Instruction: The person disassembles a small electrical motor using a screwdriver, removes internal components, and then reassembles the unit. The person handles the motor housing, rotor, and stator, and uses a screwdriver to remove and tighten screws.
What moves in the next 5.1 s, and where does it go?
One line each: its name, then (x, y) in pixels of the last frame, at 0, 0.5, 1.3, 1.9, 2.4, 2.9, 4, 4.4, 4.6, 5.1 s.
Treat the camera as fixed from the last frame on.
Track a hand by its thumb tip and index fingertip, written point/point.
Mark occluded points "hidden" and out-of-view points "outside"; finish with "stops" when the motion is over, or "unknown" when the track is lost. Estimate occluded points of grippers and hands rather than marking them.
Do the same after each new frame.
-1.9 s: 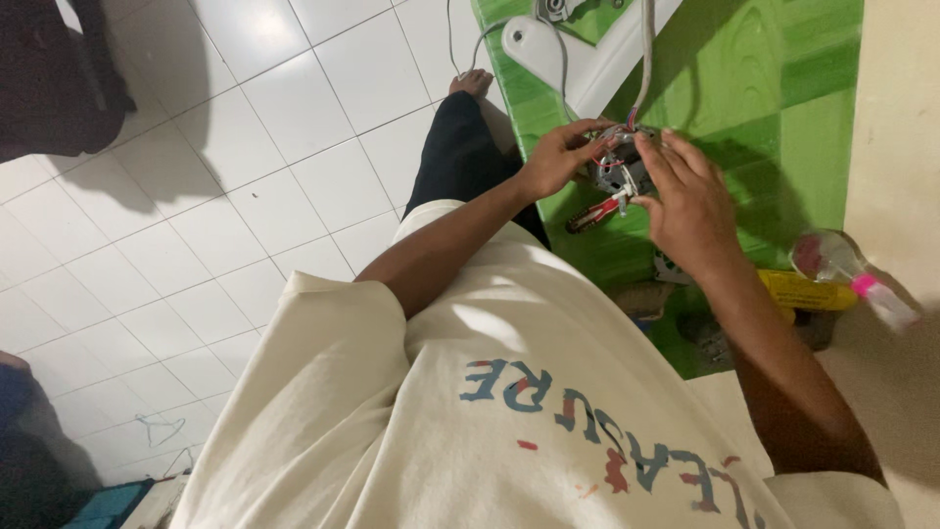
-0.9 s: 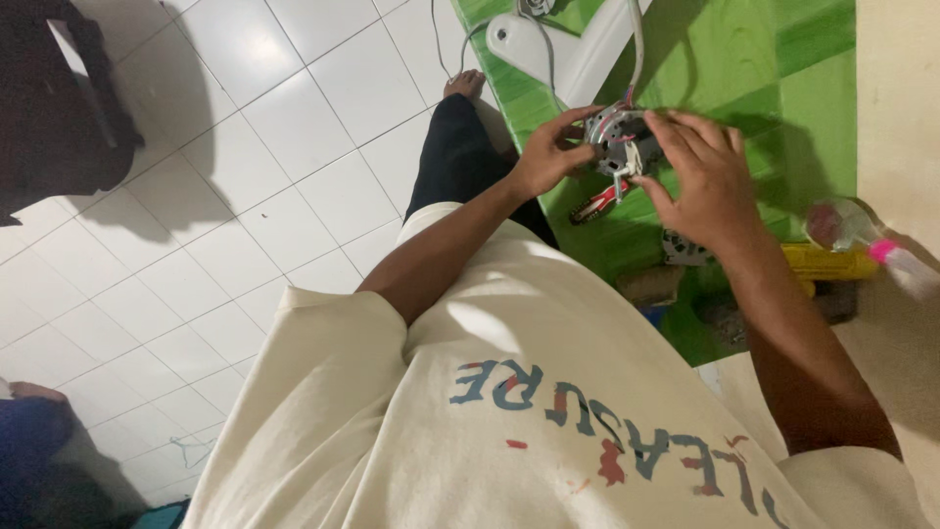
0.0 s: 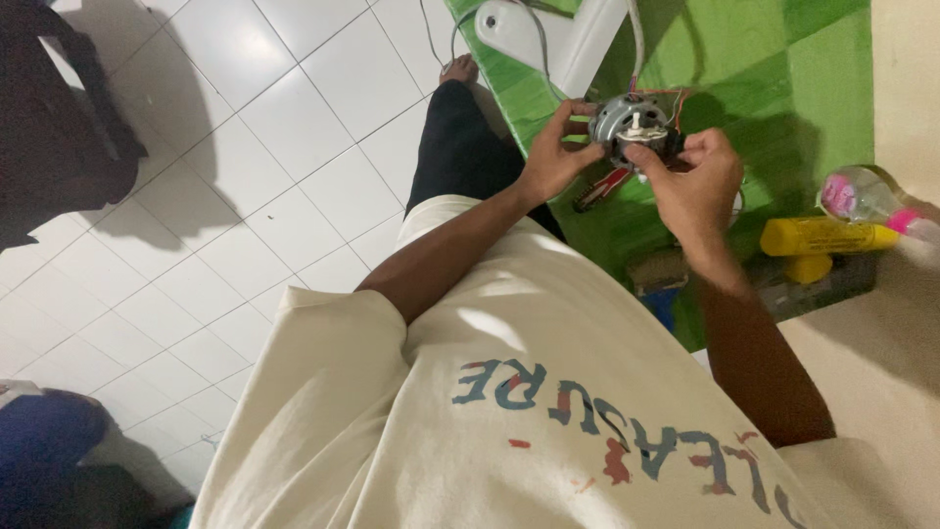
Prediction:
left hand: (603, 148)/(594, 112) (606, 141)/(583, 128) (605, 130)/(578, 140) (617, 126)/(605, 124) (612, 126)/(604, 125) (613, 123)/(596, 123) (588, 122)/(579, 128) (587, 114)/(587, 119) (588, 113)/(588, 122) (588, 132)/(576, 135)
right hand: (632, 152)/(676, 149) (640, 148)/(682, 162) (648, 138)/(676, 164) (633, 171)/(688, 147) (652, 177)/(649, 122) (638, 180)/(683, 114) (608, 185)/(640, 115) (592, 174)/(651, 119) (596, 171)/(655, 116) (602, 178)/(657, 113)

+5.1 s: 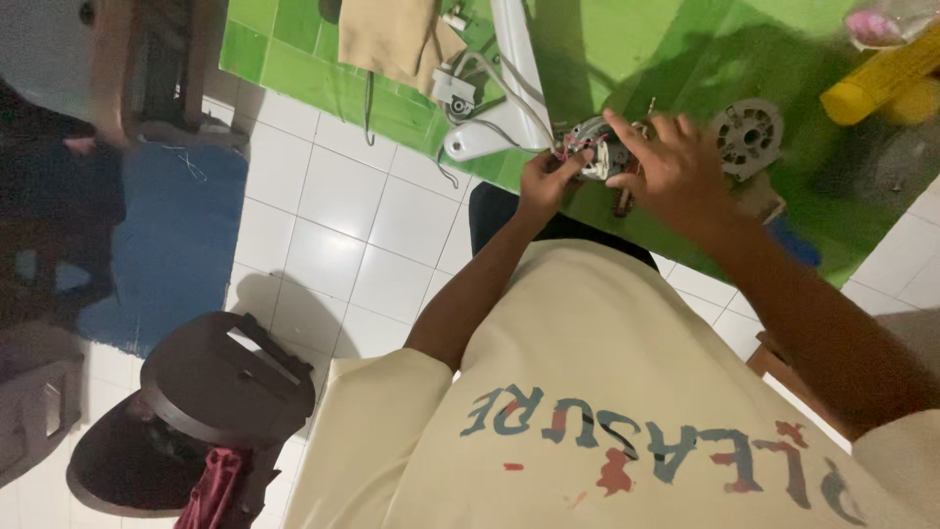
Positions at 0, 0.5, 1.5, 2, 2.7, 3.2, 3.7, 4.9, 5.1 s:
left hand: (584, 154)/(581, 159) (573, 131)/(578, 136) (606, 99)/(600, 94) (610, 110)/(601, 85) (621, 95)/(599, 69) (618, 97)/(598, 70) (628, 91)/(596, 83) (583, 152)/(579, 143) (586, 138)/(582, 137)
right hand: (608, 187)/(612, 114) (636, 179)/(656, 130) (657, 106)/(675, 55) (655, 93)/(669, 49) (660, 89)/(675, 49) (655, 80)/(663, 31) (651, 97)/(657, 53) (649, 276)/(681, 263) (644, 326)/(664, 332)

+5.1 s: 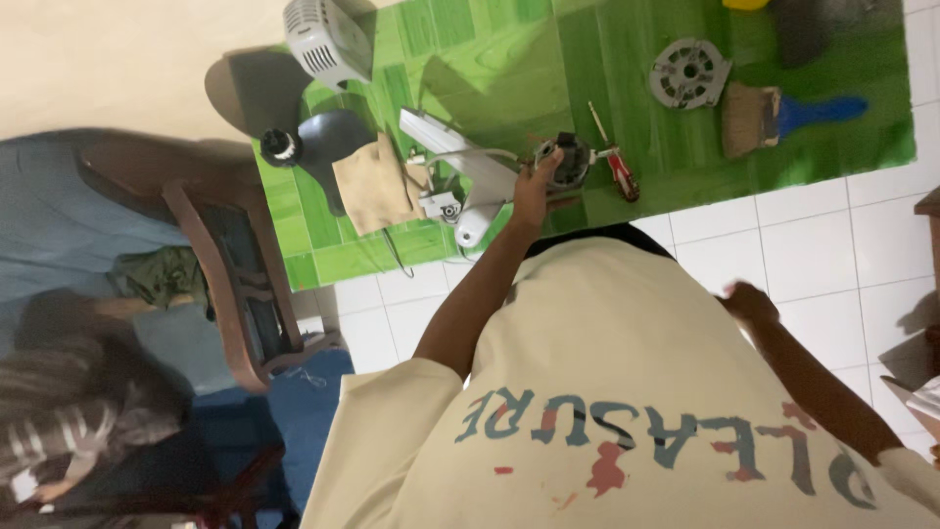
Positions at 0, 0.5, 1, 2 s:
left hand: (555, 158)/(556, 155) (551, 140)/(557, 142) (529, 112)/(521, 112) (547, 119)/(527, 104)
right hand: (698, 293)/(724, 290) (767, 201)/(782, 189) (740, 162)/(757, 130) (719, 16)/(714, 10)

